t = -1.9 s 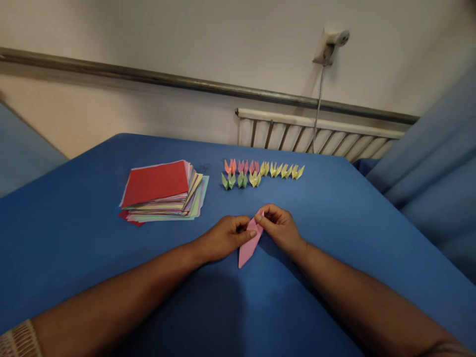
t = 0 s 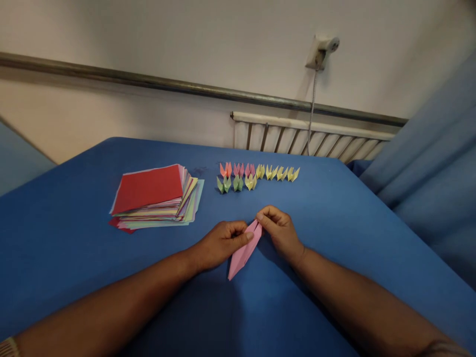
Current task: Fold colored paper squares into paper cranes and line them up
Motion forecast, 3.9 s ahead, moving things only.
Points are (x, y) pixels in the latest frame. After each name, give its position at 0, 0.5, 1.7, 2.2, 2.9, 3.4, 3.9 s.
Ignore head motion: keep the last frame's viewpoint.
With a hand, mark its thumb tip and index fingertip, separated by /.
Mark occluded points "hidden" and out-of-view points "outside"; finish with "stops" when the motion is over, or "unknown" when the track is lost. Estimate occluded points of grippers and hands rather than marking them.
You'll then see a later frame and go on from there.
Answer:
pink origami paper crane: (245, 249) (245, 244) (247, 232) (248, 230) (247, 235) stops
left hand: (255, 236)/(241, 246) (256, 234)/(250, 242) (250, 223)/(246, 224) (247, 221)/(247, 222) (249, 222)/(247, 227) (244, 216)/(247, 222) (241, 212)/(244, 217)
right hand: (257, 214)/(259, 224) (258, 211)/(258, 229) (249, 221)/(254, 232) (251, 219)/(253, 228) (242, 229)/(254, 239) (242, 232)/(250, 240) (241, 233)/(251, 240)

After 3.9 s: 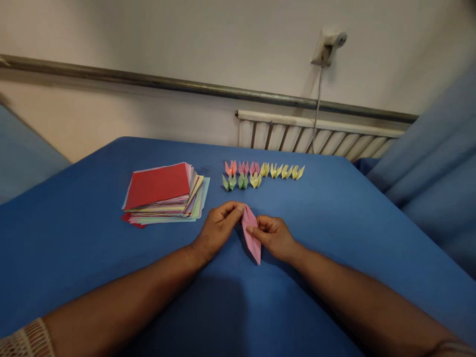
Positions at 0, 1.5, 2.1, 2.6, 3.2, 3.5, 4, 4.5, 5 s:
pink origami paper crane: (251, 233) (251, 234) (251, 230) (251, 235) (251, 236) (253, 230) (251, 221) (254, 217) (254, 216)
left hand: (247, 208)/(249, 213) (247, 208)/(251, 210) (251, 215)/(248, 220) (249, 212)/(247, 218) (252, 215)/(249, 220) (251, 211)/(251, 218) (249, 212)/(244, 211) (254, 221)/(248, 214) (251, 217)/(244, 212)
right hand: (246, 229)/(256, 236) (246, 229)/(252, 236) (248, 223)/(252, 231) (246, 229)/(253, 236) (245, 230)/(254, 237) (248, 225)/(253, 232) (253, 216)/(254, 228) (255, 216)/(257, 223) (255, 214)/(256, 222)

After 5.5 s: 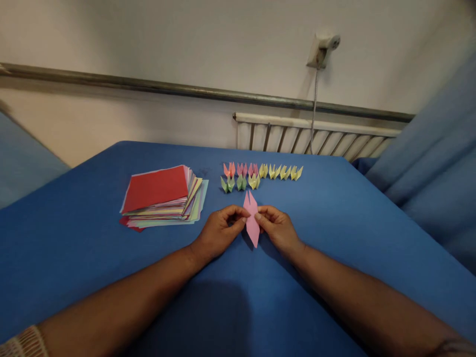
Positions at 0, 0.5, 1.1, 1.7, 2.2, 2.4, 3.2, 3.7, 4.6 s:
pink origami paper crane: (251, 219) (249, 223) (240, 213) (242, 211) (239, 210) (239, 213) (250, 224) stops
left hand: (248, 219)/(250, 218) (252, 216)/(246, 221) (243, 207)/(239, 212) (243, 208)/(238, 213) (239, 204)/(233, 210) (241, 206)/(237, 210) (247, 216)/(249, 215) (251, 221)/(247, 218) (251, 219)/(248, 217)
right hand: (255, 215)/(252, 212) (251, 221)/(255, 208) (242, 233)/(248, 238) (241, 232)/(244, 240) (243, 235)/(241, 241) (249, 226)/(246, 225) (255, 219)/(252, 215) (253, 221)/(255, 216) (253, 220)/(258, 205)

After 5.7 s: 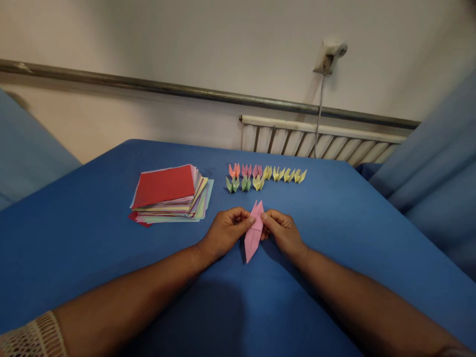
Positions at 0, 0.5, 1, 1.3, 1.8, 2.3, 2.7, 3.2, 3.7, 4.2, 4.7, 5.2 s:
pink origami paper crane: (254, 232) (256, 225) (250, 213) (248, 211) (254, 223) (254, 220) (254, 211) (254, 210) (253, 213) (254, 215) (255, 218) (255, 213)
left hand: (258, 219)/(253, 224) (256, 221)/(252, 222) (259, 226)/(253, 220) (251, 215)/(251, 212) (255, 220)/(250, 209) (250, 218)/(251, 217) (254, 220)/(253, 217) (253, 216)/(249, 216) (257, 218)/(250, 222) (257, 219)/(251, 222) (254, 212)/(248, 228) (258, 220)/(250, 223)
right hand: (262, 214)/(261, 229) (264, 211)/(262, 224) (265, 219)/(251, 216) (261, 221)/(253, 210) (256, 218)/(260, 224) (261, 219)/(257, 218) (259, 221)/(257, 216) (259, 217)/(263, 220) (256, 222)/(260, 213) (257, 219)/(258, 223) stops

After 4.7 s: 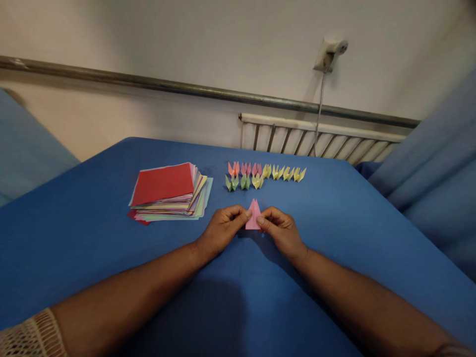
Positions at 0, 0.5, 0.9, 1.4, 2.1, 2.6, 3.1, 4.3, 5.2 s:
left hand: (252, 210)/(247, 227) (257, 219)/(249, 221) (256, 217)/(247, 219) (257, 222)/(251, 223) (260, 225)/(251, 225) (260, 224)/(256, 220) (259, 221)/(253, 223) (255, 217)/(250, 220) (258, 221)/(252, 224)
right hand: (258, 219)/(260, 226) (256, 219)/(259, 224) (258, 219)/(257, 216) (262, 217)/(259, 216) (264, 212)/(266, 216) (258, 218)/(261, 218) (259, 216)/(263, 223) (252, 224)/(256, 232) (262, 214)/(262, 218)

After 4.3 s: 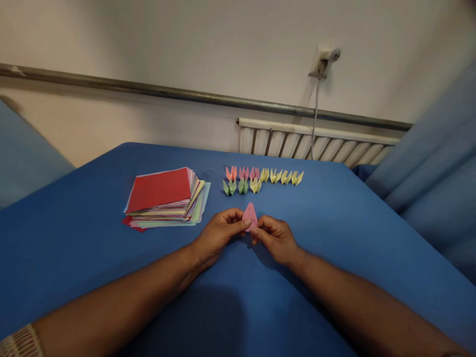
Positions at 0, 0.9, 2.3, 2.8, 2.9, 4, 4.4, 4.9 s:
right hand: (250, 229)/(254, 237) (260, 219)/(261, 223) (249, 232)/(248, 242) (249, 233)/(248, 240) (250, 232)/(248, 239) (249, 235)/(248, 243) (249, 232)/(247, 241) (248, 229)/(247, 234)

